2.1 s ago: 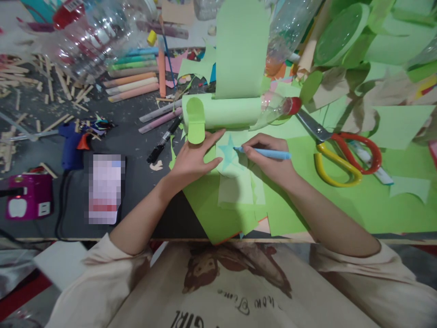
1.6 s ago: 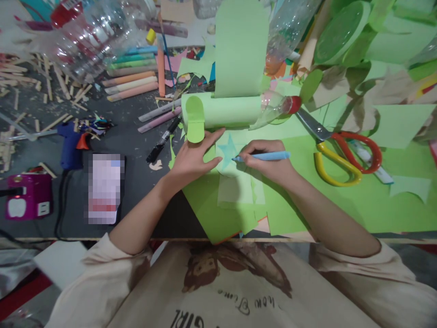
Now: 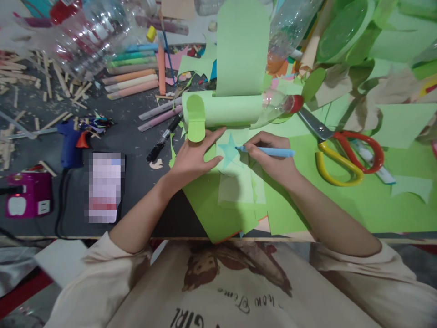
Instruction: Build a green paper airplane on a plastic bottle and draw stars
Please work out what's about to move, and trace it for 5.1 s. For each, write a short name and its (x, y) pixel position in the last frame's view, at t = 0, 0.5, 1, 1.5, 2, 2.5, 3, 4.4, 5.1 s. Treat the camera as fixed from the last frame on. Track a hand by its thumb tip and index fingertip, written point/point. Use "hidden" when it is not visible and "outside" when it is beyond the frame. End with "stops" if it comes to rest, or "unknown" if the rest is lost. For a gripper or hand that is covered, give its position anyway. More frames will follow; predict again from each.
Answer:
light blue marker: (266, 151) (266, 152) (263, 154) (264, 152) (264, 152) (265, 151) (273, 145) (268, 146) (275, 144)

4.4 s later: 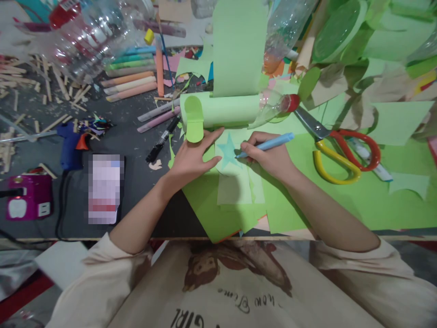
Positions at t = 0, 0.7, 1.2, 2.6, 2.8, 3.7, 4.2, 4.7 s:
light blue marker: (266, 146) (273, 143) (266, 147) (267, 147) (268, 144) (269, 139) (266, 141) (276, 137)
right hand: (238, 147)/(250, 156) (244, 142)/(254, 154) (240, 146)/(251, 154) (244, 153)/(257, 158) (245, 144)/(254, 153) (240, 136)/(244, 144) (242, 143)/(244, 150) (246, 130)/(249, 140)

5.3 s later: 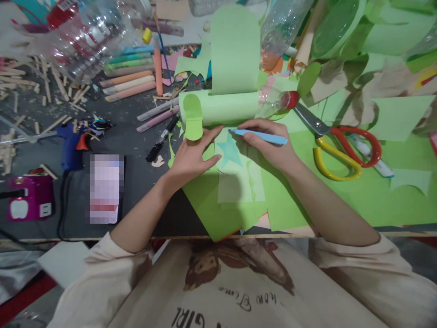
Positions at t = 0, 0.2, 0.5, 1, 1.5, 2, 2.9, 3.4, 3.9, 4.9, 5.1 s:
light blue marker: (259, 136) (259, 136) (259, 136) (257, 139) (256, 144) (270, 137) (270, 137) (269, 139) (269, 137) stops
right hand: (239, 136)/(236, 133) (238, 136)/(236, 133) (238, 137)/(235, 134) (238, 140)/(232, 138) (237, 144)/(233, 145) (241, 134)/(243, 141) (245, 137)/(245, 144) (246, 143)/(243, 148) (247, 139)/(243, 143) stops

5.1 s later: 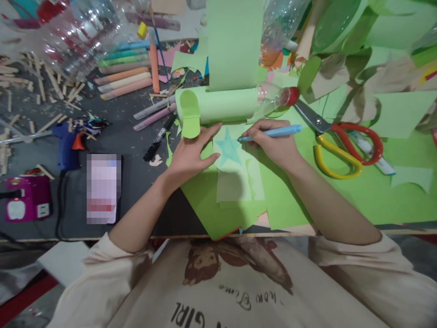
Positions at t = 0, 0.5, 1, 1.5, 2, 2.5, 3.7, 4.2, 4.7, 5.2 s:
light blue marker: (270, 134) (272, 134) (273, 133) (273, 133) (273, 134) (273, 135) (274, 133) (279, 134) (314, 94) (286, 98)
green paper and plastic bottle airplane: (234, 104) (234, 104) (234, 104) (234, 104) (234, 104) (234, 104) (234, 104) (234, 104) (234, 104) (235, 93)
left hand: (221, 152)/(219, 125) (222, 152)/(219, 125) (222, 152)/(219, 125) (221, 152)/(218, 125) (222, 152)/(219, 125) (222, 152)/(219, 125) (220, 152)/(218, 125) (215, 143)/(217, 127) (227, 306)/(226, 314) outside
right hand: (248, 136)/(244, 141) (250, 135)/(246, 140) (250, 135)/(246, 140) (252, 134)/(248, 140) (251, 136)/(248, 142) (252, 136)/(251, 143) (254, 134)/(251, 141) (256, 125)/(252, 135) (284, 93)/(287, 75) (257, 123)/(272, 99)

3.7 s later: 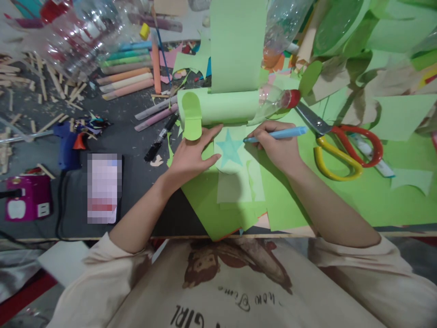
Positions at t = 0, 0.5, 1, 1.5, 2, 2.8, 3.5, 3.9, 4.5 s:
light blue marker: (275, 135) (280, 136) (315, 97) (287, 100) (284, 130) (237, 164) (340, 167) (283, 173) (276, 157)
green paper and plastic bottle airplane: (235, 106) (235, 106) (235, 106) (237, 95) (251, 75) (239, 86) (221, 113) (217, 122) (221, 116)
left hand: (221, 153)/(219, 126) (216, 144)/(218, 128) (228, 307)/(227, 315) outside (175, 168)/(185, 169) (224, 142)/(217, 124) (183, 133)/(180, 105) (191, 147)/(194, 121) (214, 151)/(217, 135)
right hand: (255, 135)/(252, 143) (257, 126)/(253, 136) (286, 96)/(288, 78) (258, 124)/(273, 101) (259, 135)/(282, 127) (216, 165)/(218, 153) (345, 162)/(317, 134) (280, 180)/(248, 140) (272, 155)/(240, 132)

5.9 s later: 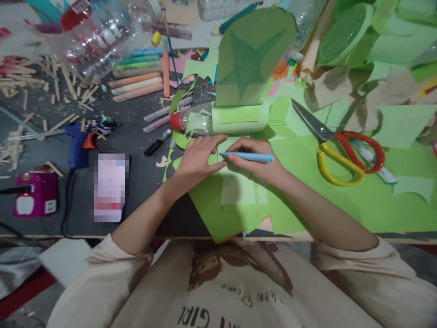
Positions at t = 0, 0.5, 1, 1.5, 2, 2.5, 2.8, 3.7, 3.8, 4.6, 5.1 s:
light blue marker: (248, 157) (248, 157) (255, 154) (260, 154) (268, 154) (275, 155) (278, 156) (278, 162) (276, 163) (263, 179) (258, 183)
right hand: (226, 157)/(228, 159) (228, 157)/(230, 162) (235, 155)/(236, 159) (240, 155)/(243, 159) (247, 155)/(250, 159) (254, 154)/(256, 160) (255, 154)/(259, 161) (255, 160)/(256, 158) (255, 162)/(255, 161) (244, 172)/(244, 178) (241, 176)/(239, 182)

